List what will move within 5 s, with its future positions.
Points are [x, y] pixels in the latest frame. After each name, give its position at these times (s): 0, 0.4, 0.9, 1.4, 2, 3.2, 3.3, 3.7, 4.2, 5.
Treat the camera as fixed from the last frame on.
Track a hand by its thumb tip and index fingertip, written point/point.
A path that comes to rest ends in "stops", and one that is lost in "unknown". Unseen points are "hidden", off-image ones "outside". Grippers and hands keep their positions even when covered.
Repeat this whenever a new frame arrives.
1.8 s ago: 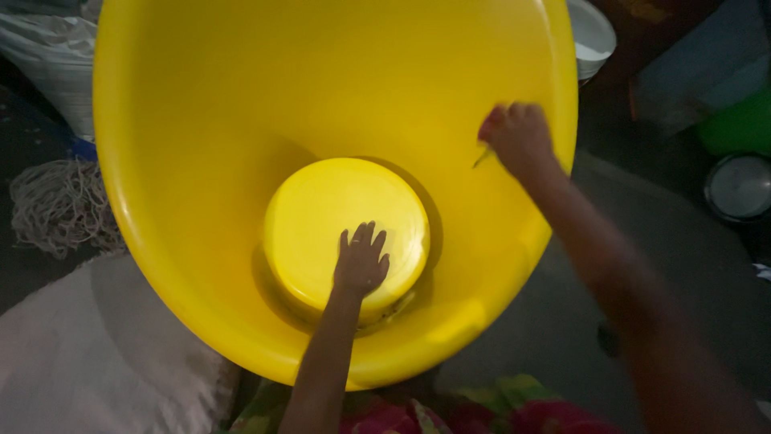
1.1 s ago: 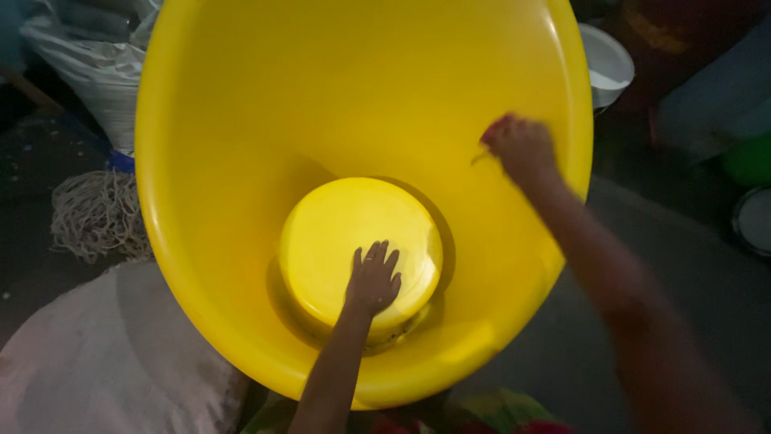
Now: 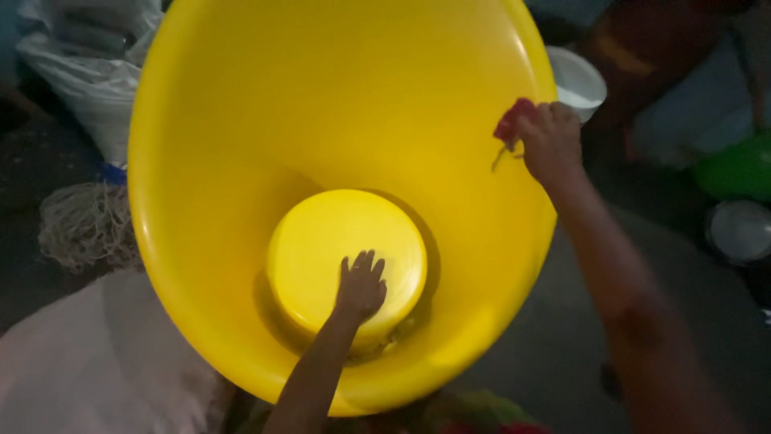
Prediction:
large yellow plastic tub: [343, 176] [329, 167] [332, 173] [350, 171] [366, 177] [362, 191] [371, 187] [365, 189] [373, 184] [376, 186]
small frayed red cloth: [512, 124] [507, 128] [503, 136] [521, 160] [527, 207] [521, 233] [503, 281] [526, 173] [497, 211] [530, 144]
left hand: [384, 282]/[379, 259] [462, 272]/[453, 247] [502, 304]/[496, 243] [487, 331]/[488, 263] [451, 364]/[459, 301] [451, 377]/[444, 327] [457, 377]/[449, 325] [447, 377]/[439, 325] [453, 378]/[445, 326] [453, 380]/[445, 326]
right hand: [522, 135]/[521, 124] [521, 127]/[520, 108] [514, 147]/[508, 125] [523, 165]/[522, 146] [534, 217]/[535, 190] [535, 256]/[521, 238] [520, 303]/[504, 281] [547, 174]/[529, 176] [500, 226]/[495, 215] [544, 163]/[538, 136]

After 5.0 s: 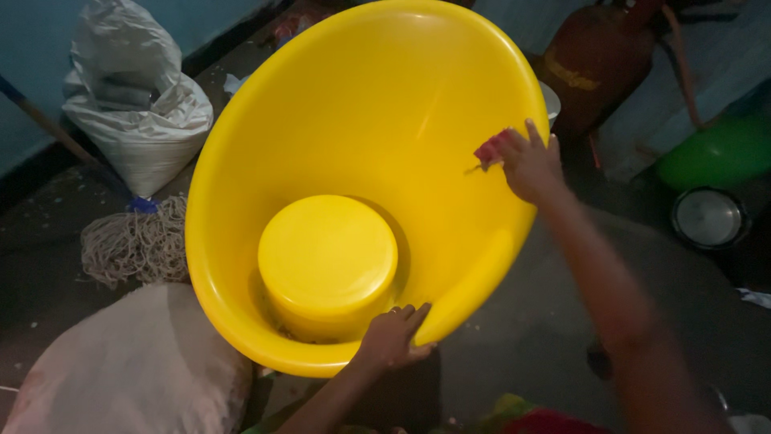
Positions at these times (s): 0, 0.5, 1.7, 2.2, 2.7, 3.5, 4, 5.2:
large yellow plastic tub: [364, 187] [367, 188] [364, 190] [369, 194] [385, 188] [378, 186] [378, 189] [373, 189]
small frayed red cloth: [493, 149] [470, 239] [493, 189] [496, 198] [501, 209] [503, 238] [522, 166] [506, 139]
left hand: [433, 348]/[426, 304] [434, 348]/[426, 305] [431, 347]/[427, 298] [440, 341]/[435, 295] [494, 260]/[499, 222] [493, 234]/[502, 223] [527, 171]/[529, 151] [506, 144]/[504, 122]
right hand: [505, 165]/[498, 142] [487, 240]/[479, 226] [508, 200]/[511, 182] [513, 208]/[512, 190] [514, 217]/[511, 204] [534, 203]/[546, 184] [533, 204]/[543, 189] [524, 214]/[537, 189]

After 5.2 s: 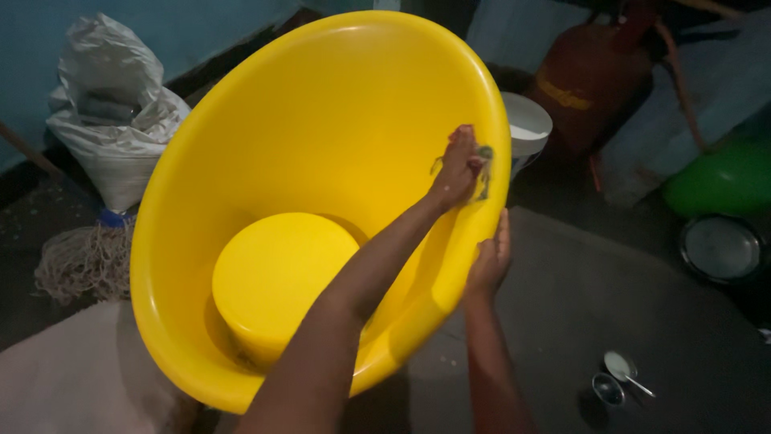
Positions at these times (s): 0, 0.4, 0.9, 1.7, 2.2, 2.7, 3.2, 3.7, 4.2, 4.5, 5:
small frayed red cloth: [475, 154] [408, 224] [456, 164] [388, 240] [447, 224] [403, 286] [393, 286] [400, 271] [403, 289] [449, 267] [402, 317]
left hand: [474, 160]/[473, 137] [419, 213]/[420, 212] [475, 172]/[460, 143] [396, 215]/[394, 213] [463, 236]/[465, 219] [417, 294]/[427, 282] [409, 281]/[409, 275] [407, 255]/[413, 258] [394, 276]/[411, 277] [453, 291]/[452, 260] [408, 330]/[413, 300]

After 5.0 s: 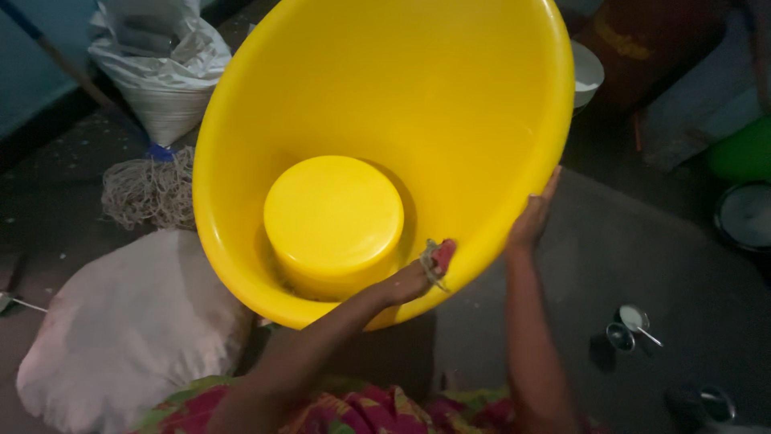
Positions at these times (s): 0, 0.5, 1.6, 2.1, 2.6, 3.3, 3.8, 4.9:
large yellow plastic tub: [379, 146] [381, 145] [376, 143] [372, 141] [362, 152] [357, 155] [350, 155] [358, 159]
small frayed red cloth: [440, 257] [369, 290] [434, 245] [451, 236] [500, 187] [518, 161] [504, 185] [527, 147]
left hand: [447, 268]/[450, 243] [380, 302]/[379, 298] [438, 256]/[442, 253] [461, 236]/[456, 238] [498, 200]/[503, 165] [497, 241]/[507, 192] [496, 242]/[504, 193] [465, 279]/[482, 225]
right hand: [537, 196]/[556, 170] [537, 198]/[558, 172] [534, 195]/[556, 170] [533, 195]/[551, 174] [506, 199]/[507, 179] [540, 150]/[537, 142] [524, 200]/[514, 182] [537, 150]/[529, 142]

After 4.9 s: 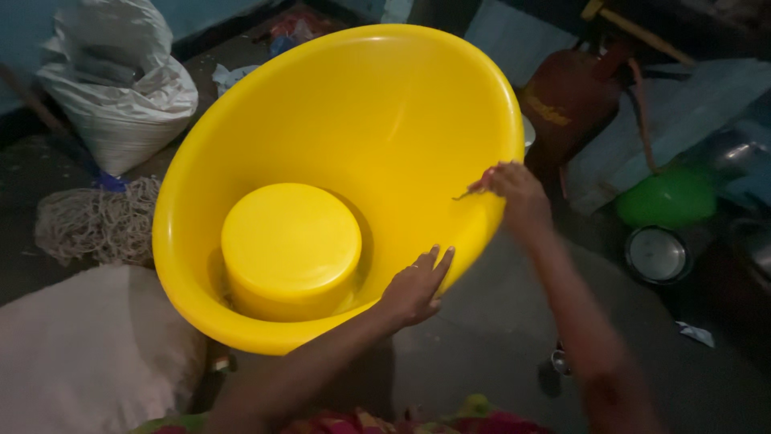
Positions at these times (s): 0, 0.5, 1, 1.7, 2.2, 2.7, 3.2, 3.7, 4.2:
small frayed red cloth: [484, 182] [464, 227] [501, 137] [462, 237] [500, 141] [472, 189] [469, 187] [488, 121] [472, 207]
right hand: [493, 185]/[486, 178] [485, 238]/[473, 224] [514, 144]/[507, 126] [486, 239]/[474, 223] [518, 133]/[496, 136] [482, 193]/[470, 187] [480, 177]/[471, 187] [499, 123]/[498, 106] [488, 205]/[473, 199]

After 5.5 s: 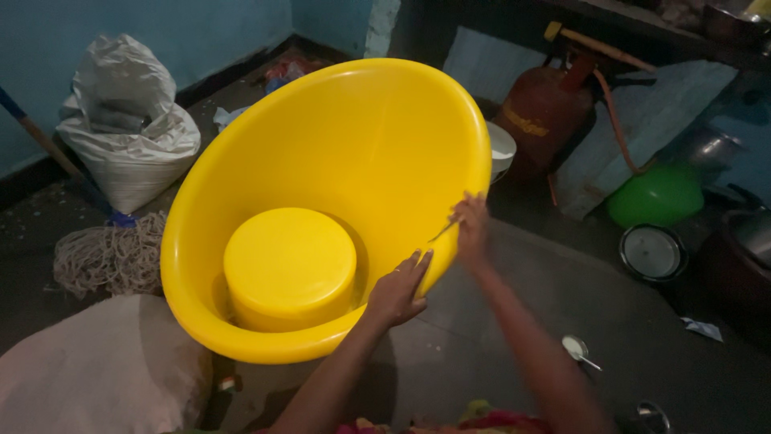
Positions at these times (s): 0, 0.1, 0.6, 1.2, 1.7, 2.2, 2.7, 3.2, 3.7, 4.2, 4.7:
large yellow plastic tub: [325, 210] [326, 209] [326, 206] [327, 205] [326, 208] [329, 208] [331, 208] [341, 215] [329, 222] stops
small frayed red cloth: [458, 216] [467, 198] [452, 233] [476, 173] [452, 224] [466, 192] [472, 187] [481, 211] [489, 190] [495, 149] [489, 177]
left hand: [422, 302]/[428, 251] [422, 301]/[428, 250] [424, 301]/[429, 252] [425, 301]/[431, 252] [426, 303]/[432, 253] [425, 300]/[429, 252] [424, 305]/[427, 257] [412, 325]/[420, 278] [380, 347]/[395, 294] [366, 357]/[388, 306] [427, 329]/[433, 272]
right hand: [461, 213]/[455, 207] [473, 196]/[465, 185] [449, 250]/[445, 239] [475, 172]/[482, 148] [454, 224]/[451, 220] [469, 193]/[466, 184] [472, 189]/[474, 185] [482, 211]/[484, 205] [491, 191]/[490, 188] [498, 146]/[495, 144] [499, 179]/[488, 178]

